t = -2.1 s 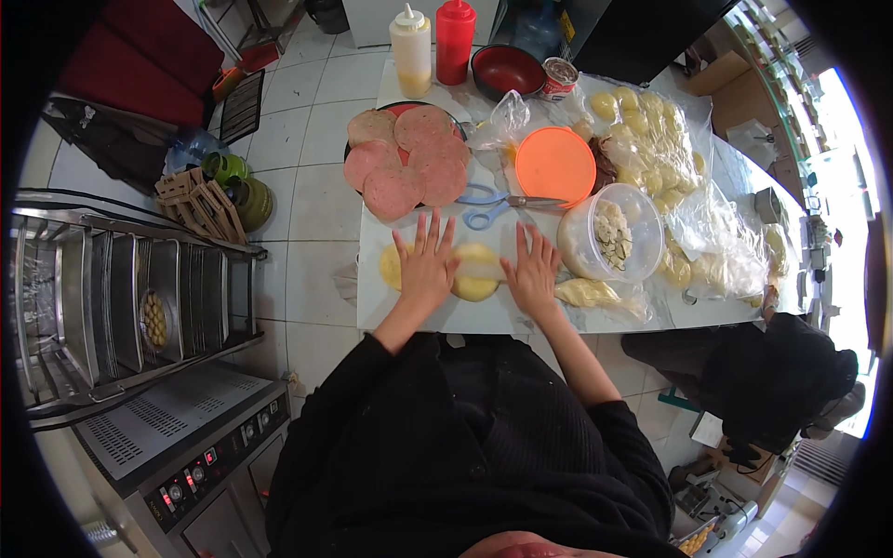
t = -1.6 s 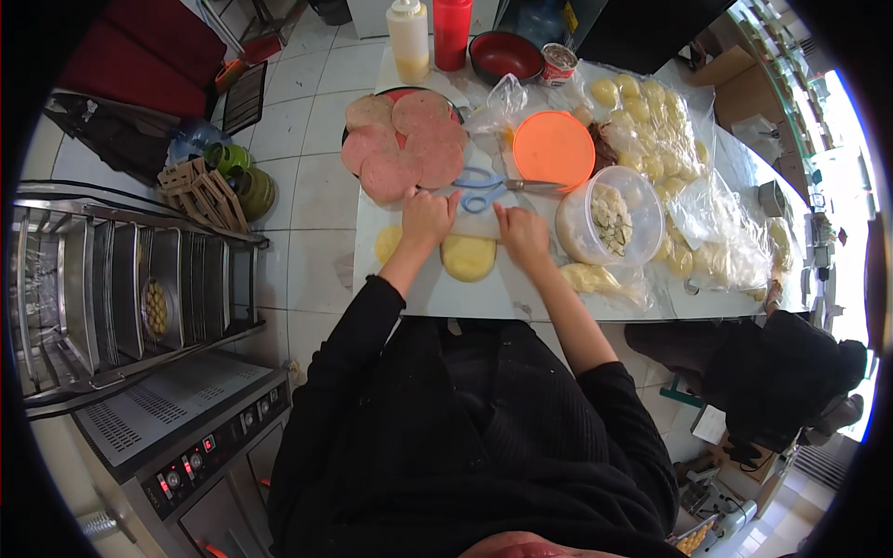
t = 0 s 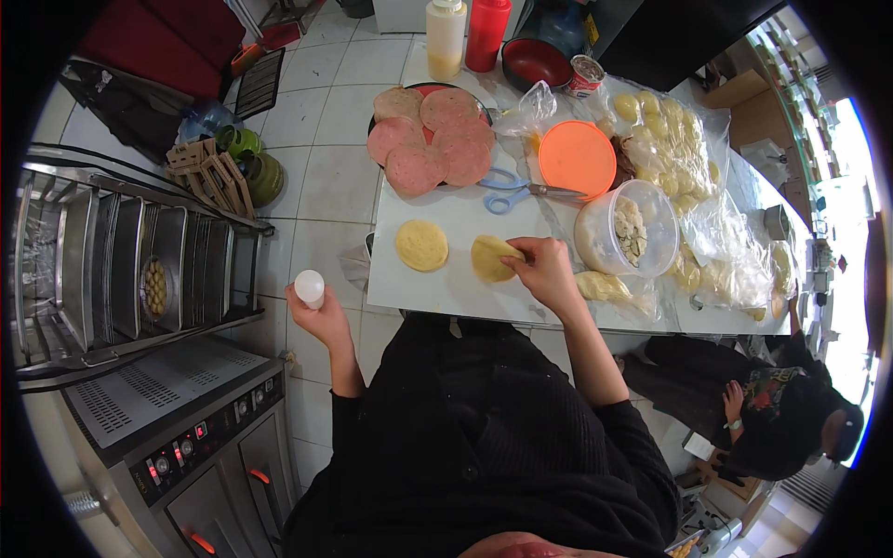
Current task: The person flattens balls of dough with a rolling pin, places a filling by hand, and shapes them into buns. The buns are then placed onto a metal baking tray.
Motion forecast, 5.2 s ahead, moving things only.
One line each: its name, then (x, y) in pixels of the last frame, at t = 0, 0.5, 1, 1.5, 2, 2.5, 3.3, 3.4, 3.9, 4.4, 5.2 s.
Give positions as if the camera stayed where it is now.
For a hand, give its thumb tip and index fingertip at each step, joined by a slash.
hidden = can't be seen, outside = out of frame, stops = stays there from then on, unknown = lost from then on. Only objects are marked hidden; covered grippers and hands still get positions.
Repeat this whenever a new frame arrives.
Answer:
white rolling pin: (310, 289) (318, 273) (321, 235) (328, 225) (355, 214) (527, 214) (473, 300) (451, 291) (440, 210) (707, 333) (751, 372)
stack of red and black round pans: (537, 64) (537, 64) (537, 64) (537, 64) (537, 64) (537, 64) (525, 64) (515, 66) (722, 112) (728, 382) (750, 411)
left hand: (322, 284)/(310, 285) (326, 270)/(314, 269) (340, 232)/(330, 226) (347, 220)/(340, 219) (377, 213)/(372, 210) (563, 210)/(561, 209) (513, 279)/(505, 273) (497, 271)/(490, 265) (502, 217)/(494, 202) (708, 381)/(705, 322) (735, 408)/(751, 377)
right hand: (510, 259)/(509, 245) (486, 285)/(500, 242) (608, 262)/(639, 263) (631, 310)/(667, 298) (642, 319)/(652, 305) (708, 302)/(714, 294) (531, 77)/(523, 87) (534, 84)/(530, 91) (722, 150)/(717, 140) (729, 386)/(728, 384) (730, 425)/(748, 405)

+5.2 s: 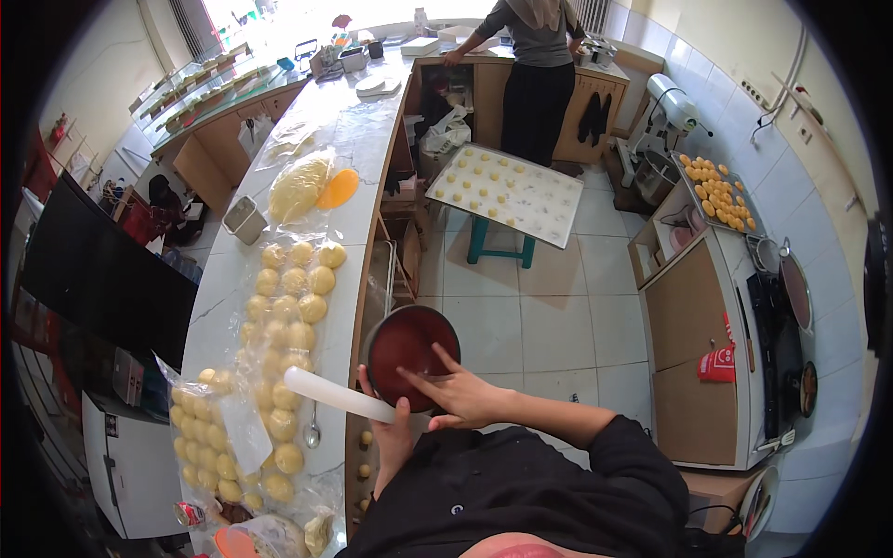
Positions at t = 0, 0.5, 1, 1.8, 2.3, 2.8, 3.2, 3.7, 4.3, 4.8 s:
white rolling pin: (345, 398) (306, 336) (301, 323) (350, 302) (355, 299) (352, 298) (333, 298) (327, 338) (346, 421) outside
stack of red and black round pans: (413, 357) (346, 292) (338, 275) (401, 260) (410, 257) (405, 251) (392, 245) (369, 265) (361, 341) (326, 497)
left hand: (409, 402)/(364, 366) (350, 333)/(316, 308) (342, 313)/(309, 297) (398, 297)/(358, 277) (405, 299)/(363, 274) (405, 296)/(360, 270) (391, 290)/(345, 266) (386, 308)/(329, 298) (388, 374)/(331, 386) (367, 517)/(325, 539)
right hand: (426, 428)/(406, 364) (353, 338)/(344, 290) (359, 236)/(329, 252) (428, 251)/(410, 252) (421, 291)/(417, 280) (438, 233)/(410, 255) (430, 268)/(418, 253) (416, 292)/(389, 289) (407, 350)/(367, 334) (312, 458)/(292, 440)

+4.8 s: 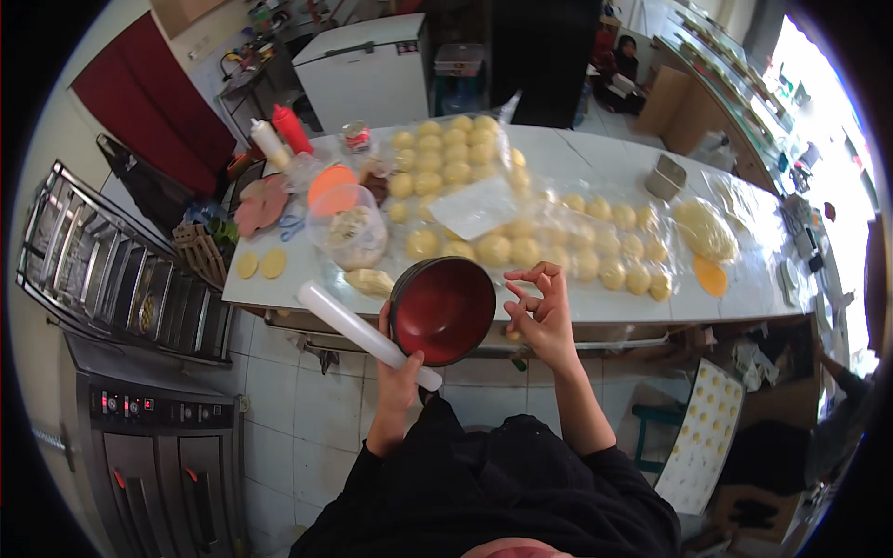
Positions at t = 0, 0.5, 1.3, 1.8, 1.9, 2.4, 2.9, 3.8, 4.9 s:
white rolling pin: (366, 335) (279, 311) (180, 322) (182, 287) (179, 284) (202, 268) (214, 261) (196, 286) (200, 270)
stack of red and black round pans: (442, 311) (407, 224) (334, 143) (344, 144) (324, 143) stops
yellow dough ball: hidden hidden hidden hidden hidden (514, 160) (506, 161) (594, 132) (304, 279)
left hand: (426, 357)/(389, 306) (304, 314)/(304, 290) (197, 313)/(198, 315) (194, 279)/(193, 280) (195, 273)/(193, 274) (214, 256)/(212, 257) (231, 248)/(229, 247) (207, 274)/(203, 276) (206, 253)/(205, 256)
right hand: (504, 310)/(517, 285) (429, 231)/(436, 207) (337, 154)/(340, 157) (351, 146)/(359, 151) (346, 142)/(352, 143) (529, 148)/(539, 139) (512, 177)/(512, 154) (600, 133)/(592, 128) (322, 256)/(322, 240)

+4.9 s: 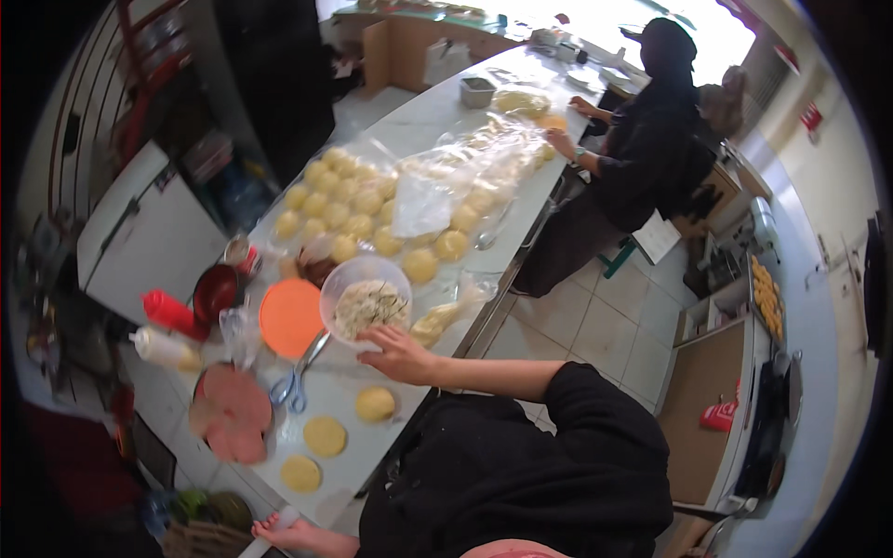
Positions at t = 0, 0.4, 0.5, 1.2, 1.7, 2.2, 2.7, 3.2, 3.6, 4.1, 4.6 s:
white rolling pin: (268, 537) (239, 508) (241, 514) (280, 521) (318, 455) (368, 423) (351, 411) (382, 440) (284, 521) (286, 550) (281, 508)
yellow dough ball: (375, 405) (375, 405) (375, 405) (375, 417) (367, 422) (370, 415) (366, 410) (367, 414) (368, 419) (360, 403) (366, 410)
left hand: (249, 518)/(251, 521) (243, 485)/(241, 487) (249, 488)/(246, 490) (297, 498)/(290, 501) (356, 469)/(328, 467) (372, 430)/(336, 423) (327, 410)/(295, 406) (381, 463)/(372, 448) (319, 527)/(303, 534) (323, 540)/(310, 551) (318, 509)/(300, 516)
right hand: (374, 363)/(360, 350) (411, 348)/(401, 345) (404, 367)/(399, 358) (391, 422)/(350, 420) (385, 427)/(347, 412) (383, 402)/(357, 373) (343, 380)/(326, 359) (395, 375)/(378, 363) (374, 408)/(361, 399) (369, 401)/(358, 393) (393, 417)/(364, 386)

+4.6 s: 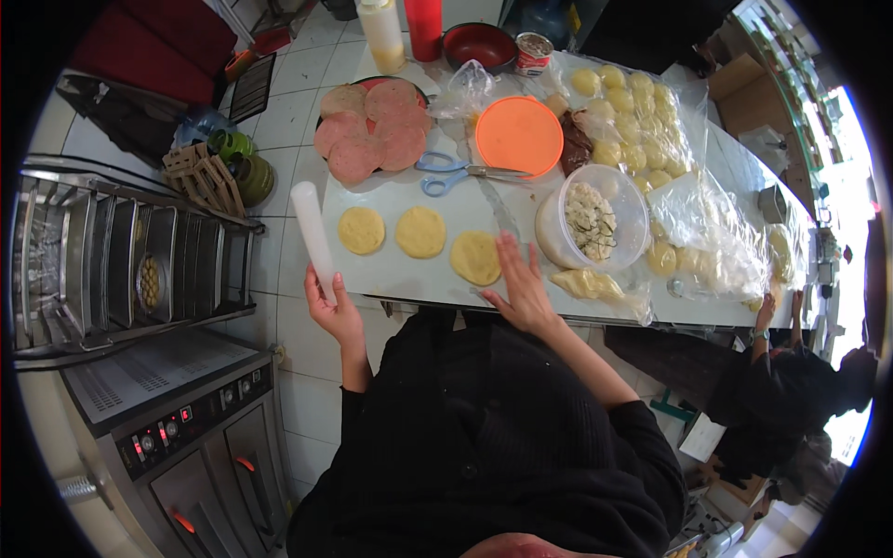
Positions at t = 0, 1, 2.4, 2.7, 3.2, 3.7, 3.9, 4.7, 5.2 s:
white rolling pin: (315, 240) (515, 217) stops
yellow dough ball: (476, 258) (481, 256) (473, 252) (476, 253) (487, 249) (487, 274) (495, 273) (500, 262) (499, 276)
left hand: (336, 272)/(314, 259) (459, 270)/(475, 224) (467, 257)/(472, 250) (469, 258)/(475, 238) (467, 251)/(463, 218) (469, 255)/(490, 257) (476, 257)/(496, 258) (495, 283)/(492, 248) (477, 271)/(500, 254)
right hand: (485, 289)/(500, 243) (515, 259)/(521, 222) (486, 268)/(480, 260) (492, 270)/(485, 260) (502, 251)/(499, 241) (506, 276)/(505, 264) (511, 276)/(510, 265) (519, 273)/(521, 264) (521, 284)/(524, 274)

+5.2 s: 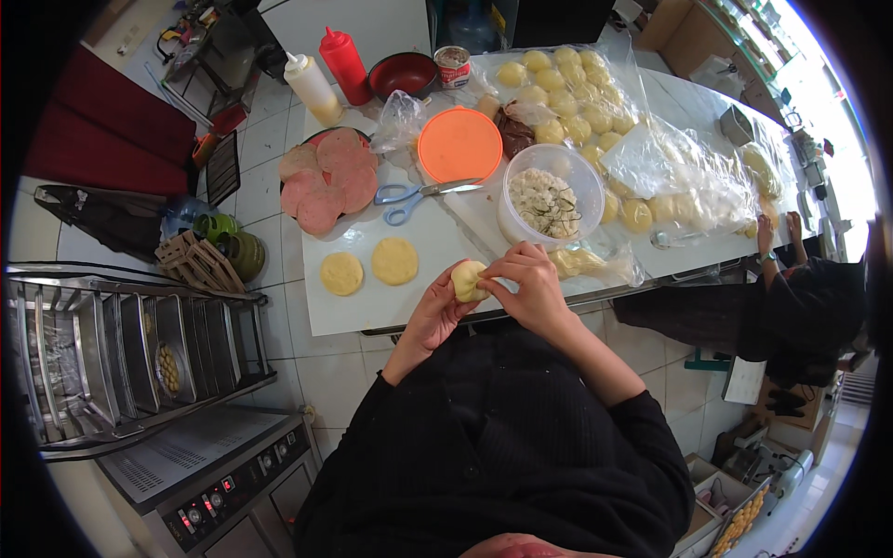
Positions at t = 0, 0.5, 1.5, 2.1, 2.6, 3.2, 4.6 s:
left hand: (447, 282)/(468, 261) (459, 286)/(470, 263) (453, 289)/(470, 262) (467, 291)/(467, 260) (463, 300)/(456, 268) (473, 308)/(458, 268) (456, 291)/(470, 257)

